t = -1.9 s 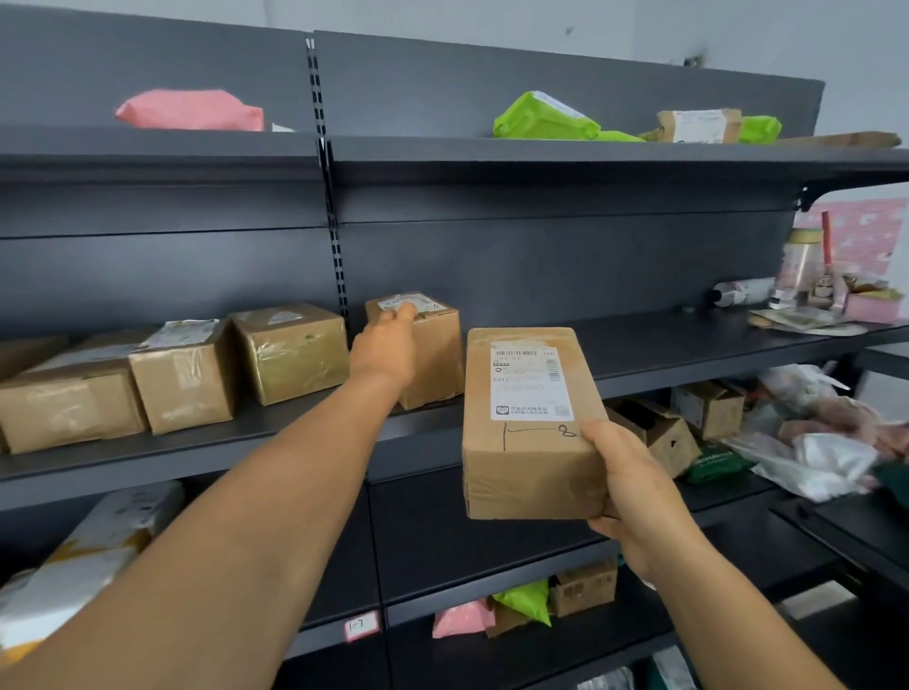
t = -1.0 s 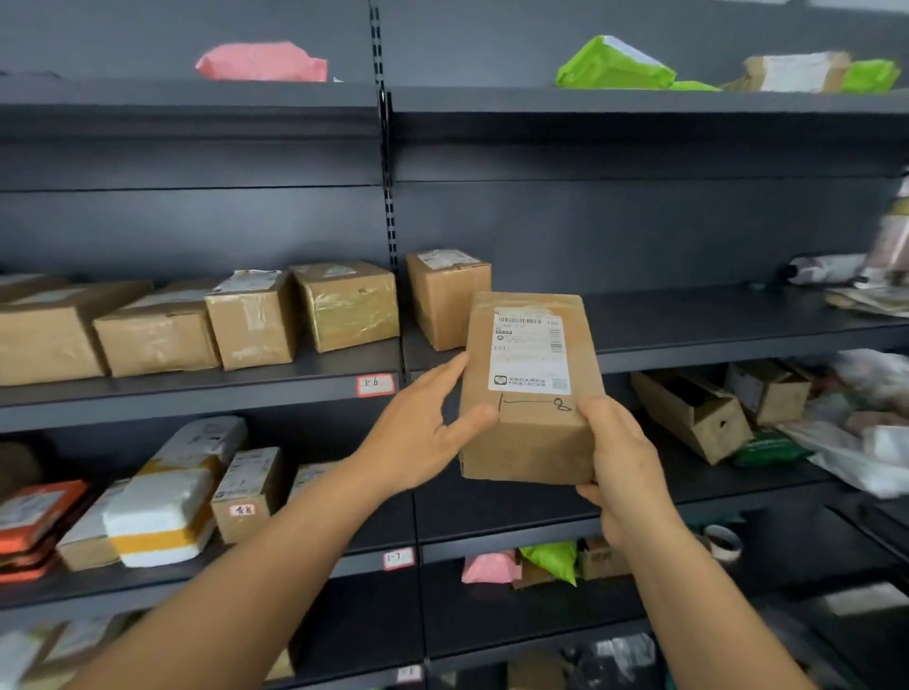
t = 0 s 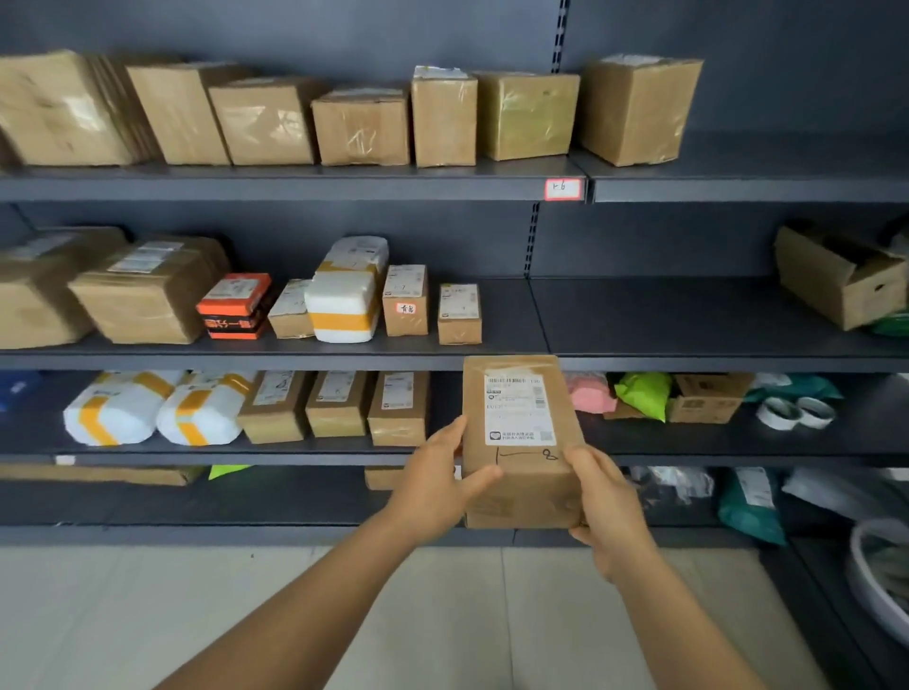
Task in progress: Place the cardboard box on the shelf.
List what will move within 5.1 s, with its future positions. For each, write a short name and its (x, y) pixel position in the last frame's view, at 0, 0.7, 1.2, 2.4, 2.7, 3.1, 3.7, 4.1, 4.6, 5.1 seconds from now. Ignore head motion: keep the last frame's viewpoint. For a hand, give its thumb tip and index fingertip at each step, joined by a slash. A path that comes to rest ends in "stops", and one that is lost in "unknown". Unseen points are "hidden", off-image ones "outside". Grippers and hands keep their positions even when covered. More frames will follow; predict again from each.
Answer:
cardboard box with white label and handwritten mark: (520, 438) (472, 419) (459, 405) (429, 358) hidden hidden hidden hidden hidden hidden
tall cardboard box with top label: (639, 110) (639, 110) (639, 110) (639, 110) (639, 110) (639, 110) (576, 117) (539, 121) (514, 127) (527, 109)
cardboard box wrapped in yellowish tape: (527, 114) (527, 114) (527, 114) (527, 114) (527, 114) (534, 109) (504, 115) (461, 121) (434, 120) (457, 115)
narrow cardboard box with peeling label: (445, 117) (445, 117) (445, 117) (445, 117) (445, 117) (445, 117) (445, 117) (371, 112) (336, 112) (344, 115)
left hand: (502, 465)/(487, 405) (461, 438)/(448, 416) (439, 424)/(438, 399) (473, 183)/(447, 92) (535, 124)/(524, 39) (539, 104)/(545, 40) (467, 88)/(500, 65) (435, 92)/(460, 63) (407, 106)/(421, 62) (295, 104)/(290, 26)
right hand: (564, 447)/(562, 447) (488, 431)/(489, 434) (472, 422)/(485, 404) (506, 193)/(552, 143) (605, 108)/(674, 69) (615, 80)/(690, 56) (601, 47)/(608, 75) (556, 50)/(564, 71) (514, 59)/(554, 68) (313, 85)/(352, 13)

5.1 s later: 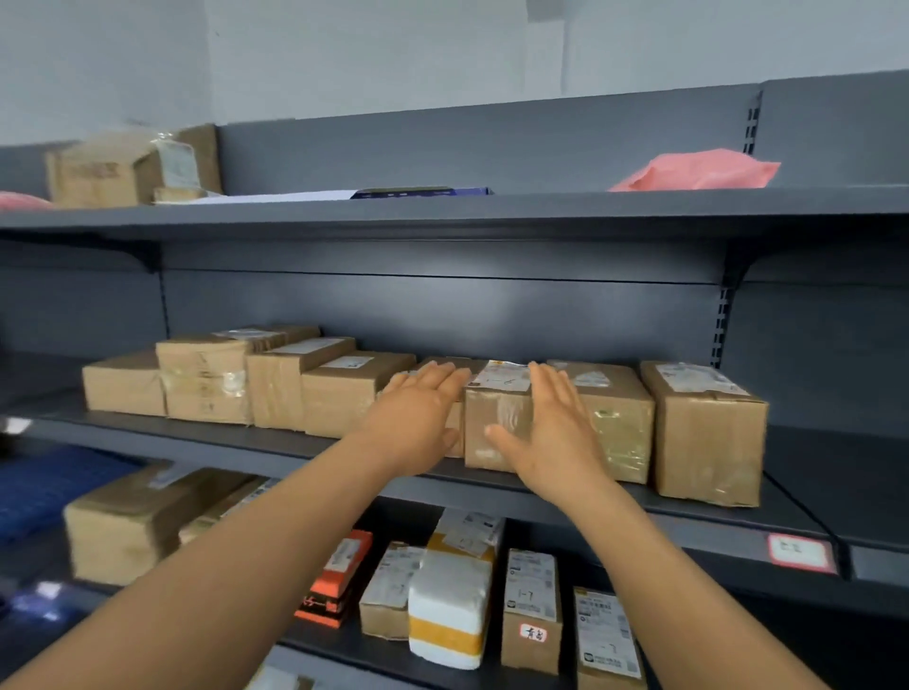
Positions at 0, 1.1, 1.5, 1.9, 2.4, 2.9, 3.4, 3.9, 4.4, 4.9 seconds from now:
tall cardboard box with top label: (704, 432) (704, 432) (704, 432) (704, 432) (704, 432) (704, 432) (697, 432) (621, 417) (613, 413) (607, 414)
cardboard box wrapped in yellowish tape: (614, 420) (614, 420) (614, 420) (614, 420) (614, 420) (614, 420) (599, 421) (536, 411) stops
narrow cardboard box with peeling label: (497, 413) (497, 413) (497, 413) (497, 413) (497, 413) (497, 413) (496, 404) (442, 399) stops
low taped cardboard box with long label: (452, 398) (452, 398) (452, 398) (452, 398) (452, 398) (452, 398) (452, 398) (375, 395) stops
medium cardboard box with small label: (348, 394) (357, 390) (333, 387) (317, 383) (308, 389) stops
tall narrow taped cardboard box: (288, 381) (278, 382) (262, 377) (251, 375) stops
large cardboard box with printed handling symbols: (213, 376) (213, 376) (207, 370) (198, 365) stops
left hand: (459, 422)/(469, 353) (221, 390)/(230, 322) (206, 376)/(236, 329) (196, 372)/(224, 327) (265, 391)/(274, 327) (460, 417)/(469, 337) (585, 433)/(605, 375) (520, 412)/(540, 368) (513, 404)/(532, 367) (519, 418)/(526, 361)
right hand: (487, 415)/(535, 350) (292, 404)/(301, 339) (275, 393)/(277, 336) (251, 392)/(259, 335) (259, 394)/(291, 329) (476, 390)/(522, 340) (691, 395)/(742, 376) (615, 389)/(651, 370) (605, 391)/(645, 371) (581, 404)/(623, 350)

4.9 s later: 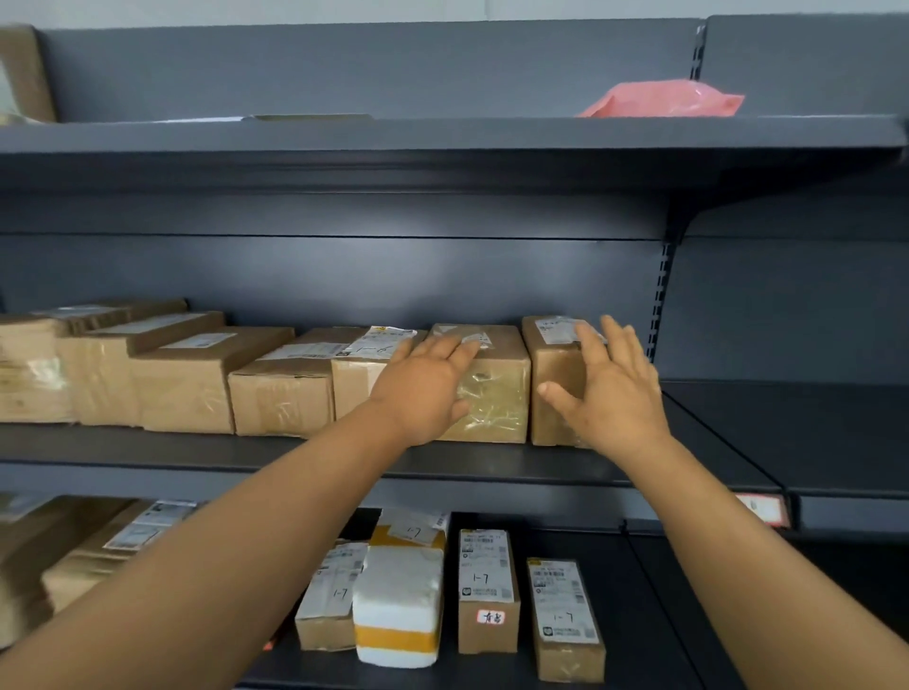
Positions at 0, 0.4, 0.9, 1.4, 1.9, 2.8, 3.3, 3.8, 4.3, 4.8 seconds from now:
large taped cardboard box marked 1-7: (121, 552) (121, 552) (121, 552) (121, 552) (133, 557) (91, 544) stops
orange and black box: (277, 569) (277, 569) (277, 569) (277, 569) (264, 589) (183, 573) (170, 571) stops
small flat cardboard box with label: (331, 596) (331, 596) (331, 596) (331, 596) (318, 580) (239, 564) (226, 576) stops
white foam box with yellow tape band: (402, 588) (402, 588) (402, 588) (402, 588) (402, 588) (402, 588) (402, 588) (402, 588) (406, 566) (385, 570)
small cardboard box with red-edged sticker: (487, 589) (487, 589) (487, 589) (487, 589) (487, 589) (487, 589) (487, 589) (487, 589) (487, 589) (454, 583)
small cardboard box marked 1-7: (565, 619) (565, 619) (565, 619) (565, 619) (565, 619) (565, 619) (565, 619) (565, 619) (559, 613) (512, 595)
left hand: (472, 397)/(475, 331) (381, 498)/(377, 407) outside/(131, 611) outside/(82, 588) (139, 614)/(170, 542) (63, 596)/(107, 535) (87, 597)/(110, 528) (265, 659)/(287, 574) (414, 635)/(427, 560) (378, 617)/(410, 555)
right hand: (542, 377)/(583, 314) (391, 500)/(439, 407) outside/(239, 604) (153, 673)/(225, 573) (233, 656)/(287, 577) (148, 625)/(200, 550) (137, 632)/(200, 551) (295, 646)/(354, 582) (536, 661)/(578, 597) (510, 629)/(513, 584)

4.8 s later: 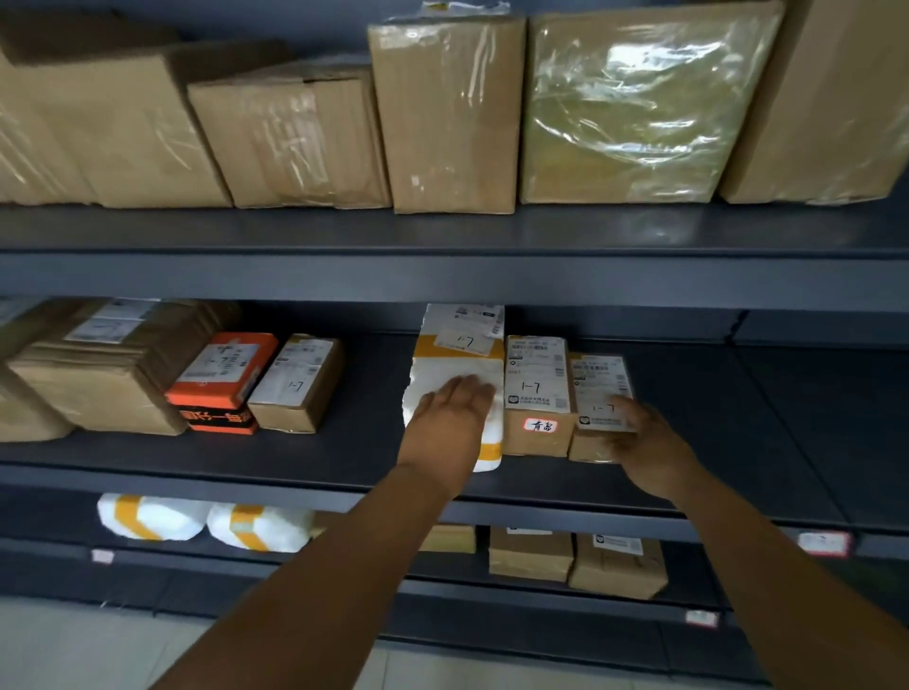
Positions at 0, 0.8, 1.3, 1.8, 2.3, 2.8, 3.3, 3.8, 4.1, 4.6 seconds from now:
cardboard box with white label and handwritten mark: (619, 563) (619, 563) (619, 563) (619, 563) (619, 563) (603, 533) (556, 518) (526, 520) (521, 522) (529, 526)
white foam box with yellow tape band: (456, 381) (361, 378) (353, 373) (338, 380) stops
small cardboard box with red-edged sticker: (538, 394) (438, 385) (427, 386) stops
small cardboard box marked 1-7: (601, 405) (500, 392) stops
brown cardboard box with white label: (531, 552) (531, 552) (531, 552) (531, 552) (531, 552) (528, 531) (492, 520) (461, 522) stops
brown cardboard box marked 1-8: (433, 527) (433, 527) (433, 527) (433, 527) (433, 527) (433, 527) (416, 517) (388, 505) (385, 498) (385, 498)
left hand: (459, 430)/(492, 366) (354, 417)/(383, 363) (346, 438)/(368, 364) (437, 572)/(443, 484) (507, 625)/(506, 549) (505, 564)/(525, 517) (470, 532)/(492, 494) (435, 537)/(461, 491) (436, 543)/(455, 495) (432, 540)/(454, 497)
right hand: (606, 439)/(607, 396) (495, 440)/(509, 379) (482, 452)/(500, 379) (495, 538)/(537, 460) (572, 641)/(615, 572) (595, 582)/(616, 531) (557, 546)/(569, 505) (524, 544)/(538, 500) (513, 542)/(536, 495) (506, 542)/(514, 493)

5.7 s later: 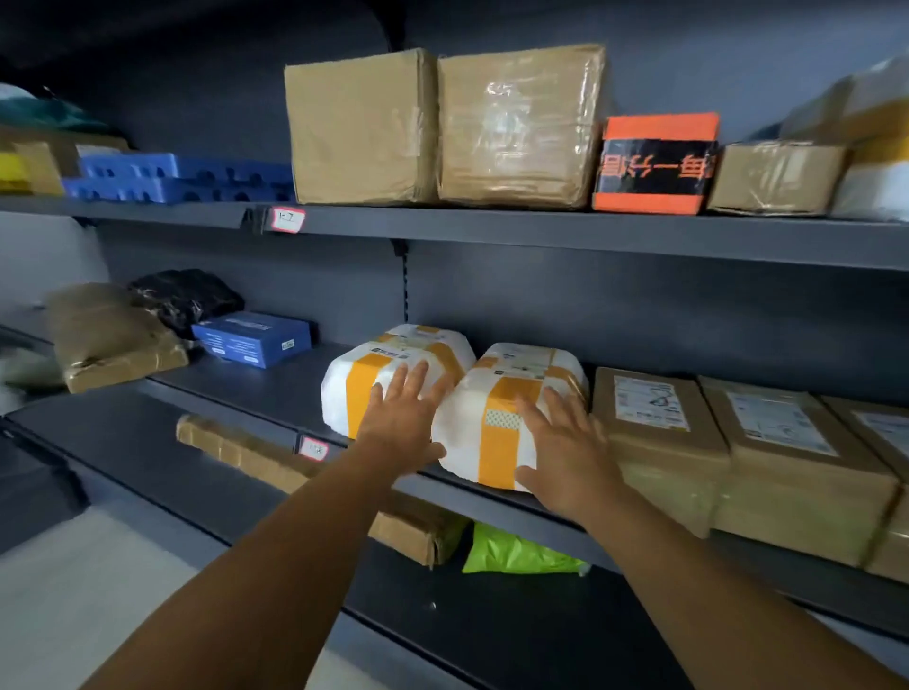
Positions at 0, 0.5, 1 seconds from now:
left hand: (445, 442)/(449, 367) (438, 409)/(447, 369) (531, 446)/(541, 368)
right hand: (513, 461)/(518, 383) (518, 428)/(503, 371) (586, 442)/(594, 356)

